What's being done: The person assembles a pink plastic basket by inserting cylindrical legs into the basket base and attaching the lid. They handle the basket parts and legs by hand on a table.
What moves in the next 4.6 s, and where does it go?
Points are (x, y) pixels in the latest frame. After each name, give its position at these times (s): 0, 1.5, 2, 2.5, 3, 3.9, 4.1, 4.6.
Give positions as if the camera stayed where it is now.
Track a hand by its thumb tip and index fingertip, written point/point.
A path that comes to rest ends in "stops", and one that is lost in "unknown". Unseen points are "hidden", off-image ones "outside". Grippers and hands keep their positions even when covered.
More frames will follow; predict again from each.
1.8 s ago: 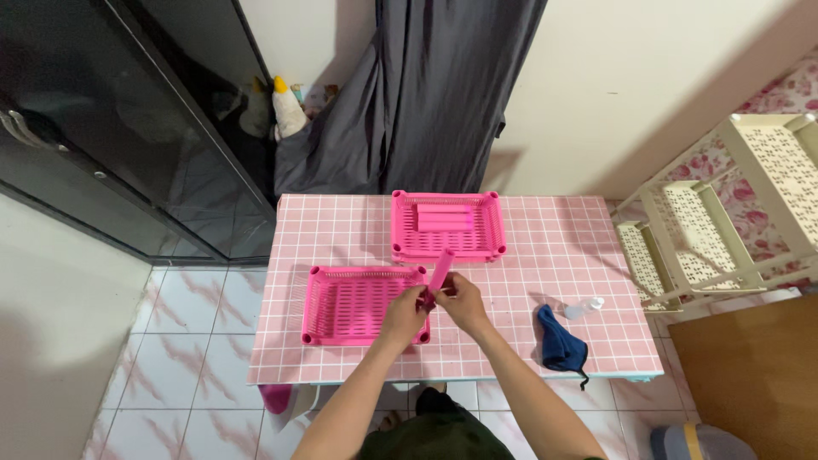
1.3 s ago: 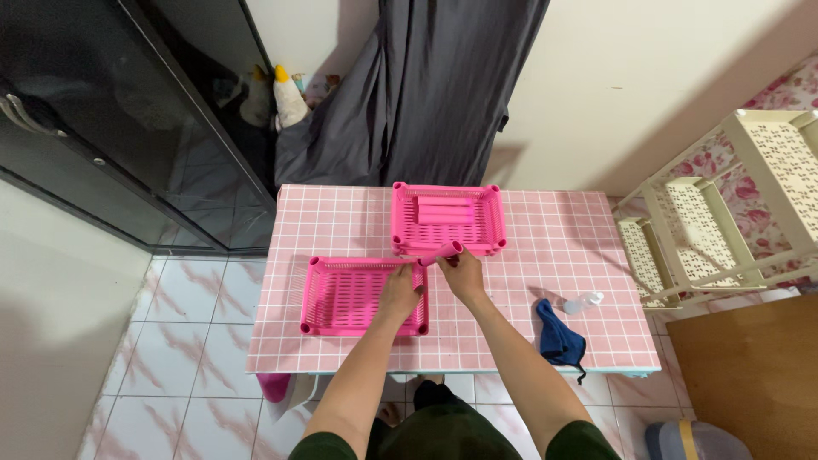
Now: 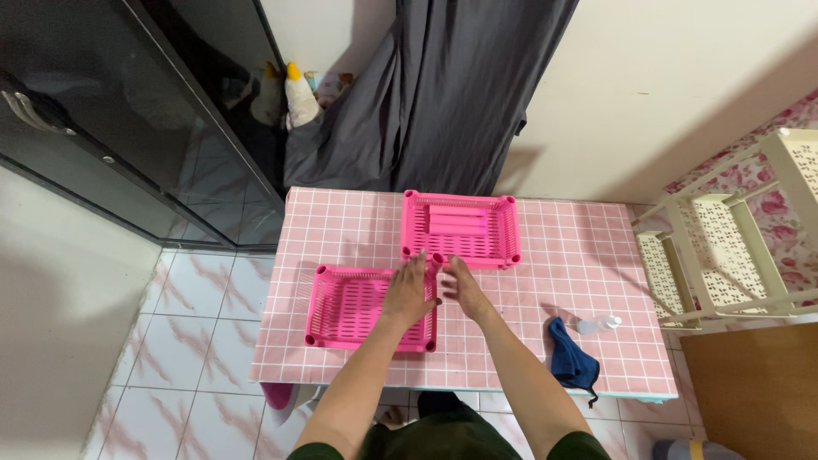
pink slotted basket tray: (372, 309) (377, 308) (410, 308) (456, 319) stops
left hand: (439, 302)/(420, 248) (327, 300)/(310, 284) (352, 305)/(354, 289) (401, 313)/(399, 297) (407, 316)/(400, 299) (422, 298)/(410, 270) (440, 282)/(431, 252) (443, 253)/(439, 232)
right hand: (452, 261)/(448, 256) (442, 304)/(444, 295) (475, 306)/(474, 297) (522, 316)/(520, 307) (522, 312)/(524, 303) (507, 308)/(520, 277) (496, 282)/(508, 255) (479, 246)/(485, 232)

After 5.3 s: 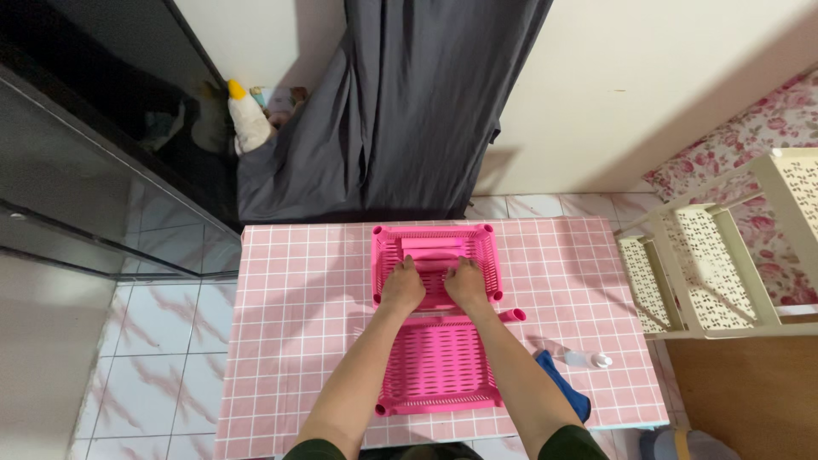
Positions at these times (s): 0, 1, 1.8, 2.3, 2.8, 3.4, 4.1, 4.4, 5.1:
pink cylindrical leg: (435, 264) (486, 339) (514, 393) (517, 404) (522, 402) (523, 409) (517, 402) (519, 403) (524, 402)
left hand: (415, 277)/(405, 254) (495, 351)/(491, 326) (500, 425)/(503, 394) (524, 413)/(524, 393) (550, 422)/(537, 404) (529, 406)/(532, 394) (518, 400)/(508, 386) (523, 401)/(509, 388) (495, 396)/(468, 358)
right hand: (451, 267)/(461, 255) (490, 369)/(493, 353) (524, 410)/(524, 392) (523, 416)/(519, 397) (535, 406)/(515, 391) (535, 403)/(516, 396) (532, 399)/(516, 394) (531, 397)/(518, 393) (554, 381)/(547, 361)

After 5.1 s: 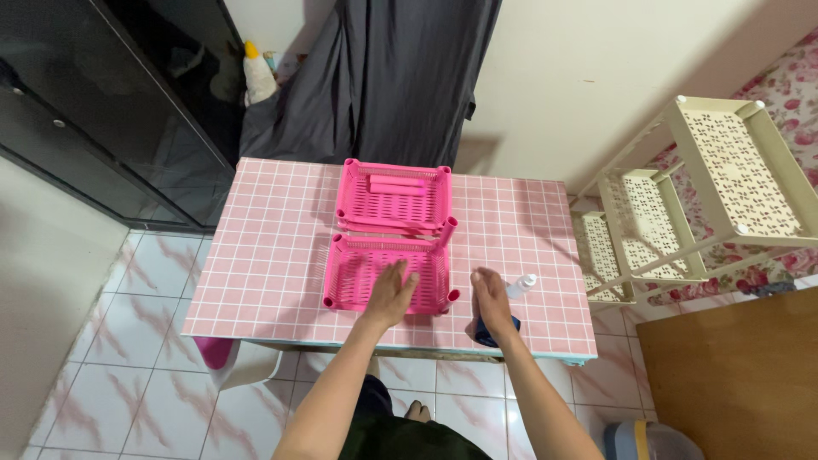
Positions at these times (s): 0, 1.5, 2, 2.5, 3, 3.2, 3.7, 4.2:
pink cylindrical leg: (396, 189) (389, 184) (372, 176) (364, 203) (353, 223) (348, 221) (343, 226) (328, 223)
left hand: (416, 275)/(404, 259) (372, 188)/(363, 174) (357, 166)/(354, 157) (366, 201)/(365, 186) (328, 226)/(330, 215) (324, 240)/(321, 228) (329, 240)/(331, 235) (317, 205)/(333, 219)
right hand: (474, 277)/(475, 269) (407, 196)/(418, 181) (386, 199)/(392, 189) (369, 218)/(376, 206) (349, 230)/(359, 225) (342, 222)/(350, 218) (335, 225)/(345, 221) (326, 236)/(336, 222)

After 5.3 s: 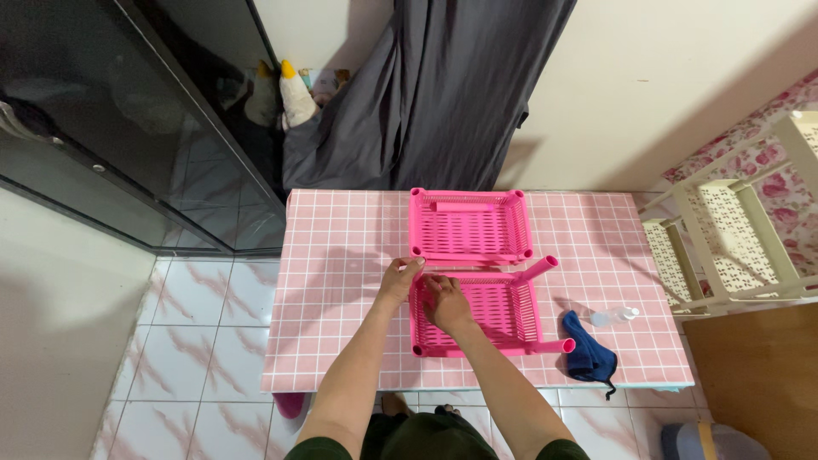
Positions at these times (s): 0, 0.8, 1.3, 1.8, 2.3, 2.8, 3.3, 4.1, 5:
pink cylindrical leg: (463, 207) (463, 207) (463, 207) (467, 205) (467, 198) (462, 188) (457, 261) (431, 338) (420, 354)
left hand: (422, 258)/(414, 260) (418, 225)/(414, 213) (435, 198)/(443, 213) (452, 203)/(438, 202) (458, 200)/(442, 191) (451, 184)/(443, 165) (455, 251)/(455, 233) (409, 337)/(416, 337) (406, 337)/(418, 337)
right hand: (425, 304)/(425, 277) (469, 257)/(482, 232) (483, 228)/(497, 208) (480, 214)/(495, 199) (479, 211)/(490, 197) (471, 212)/(479, 203) (455, 267)/(463, 251) (428, 344)/(425, 329) (423, 353)/(418, 342)

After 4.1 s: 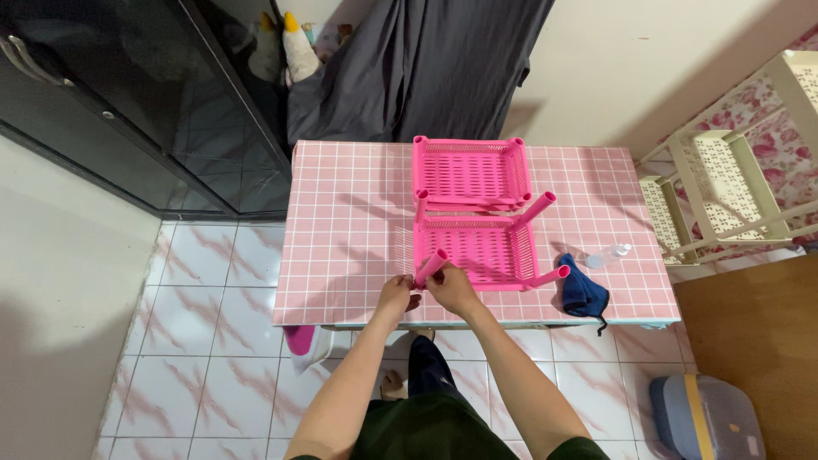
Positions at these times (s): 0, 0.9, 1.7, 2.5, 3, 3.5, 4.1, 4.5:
pink cylindrical leg: (431, 267) (420, 277) (425, 278) (425, 277) (434, 283) (451, 291) stops
left hand: (408, 276)/(415, 278) (406, 276)/(417, 277) (421, 268)/(421, 271) (422, 270)/(411, 267) (422, 271)/(425, 272) (408, 281)/(409, 267) (430, 292)/(418, 283) (407, 287)/(397, 283)
right hand: (428, 279)/(425, 265) (422, 287)/(418, 277) (437, 271)/(418, 276) (432, 272)/(423, 280) (455, 285)/(455, 283) (532, 302)/(541, 300) (534, 291)/(537, 284) (519, 292)/(519, 285)

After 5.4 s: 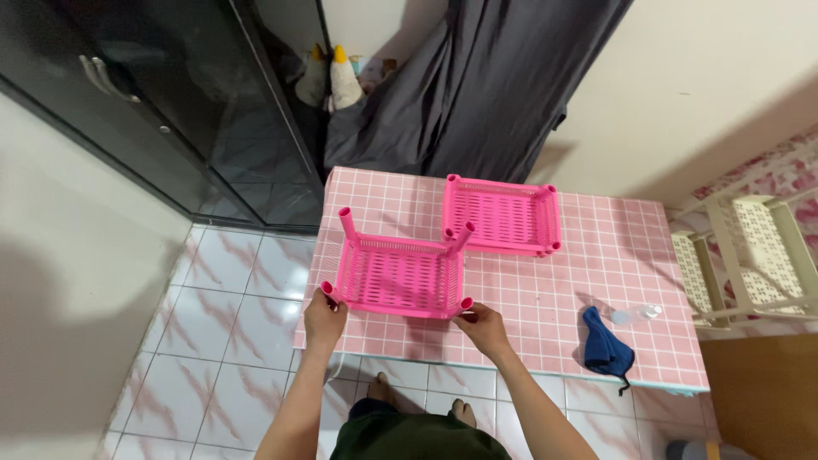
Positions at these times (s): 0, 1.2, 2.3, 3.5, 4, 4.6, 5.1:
pink slotted basket tray: (400, 276) (448, 287) (441, 291) stops
pink slotted basket tray: (501, 216) (501, 216) (501, 216) (503, 206) (519, 185) (484, 249) (468, 274)
left hand: (343, 302)/(332, 297) (400, 315)/(388, 310) (455, 286)/(437, 265) (449, 220)/(445, 222) (446, 203)/(444, 200) (403, 270)/(404, 266) (393, 292)/(392, 285)
right hand: (455, 319)/(458, 308) (508, 330)/(509, 317) (569, 284)/(576, 265) (555, 242)/(558, 228) (586, 234)/(587, 212) (562, 296)/(559, 272) (544, 317)/(542, 298)

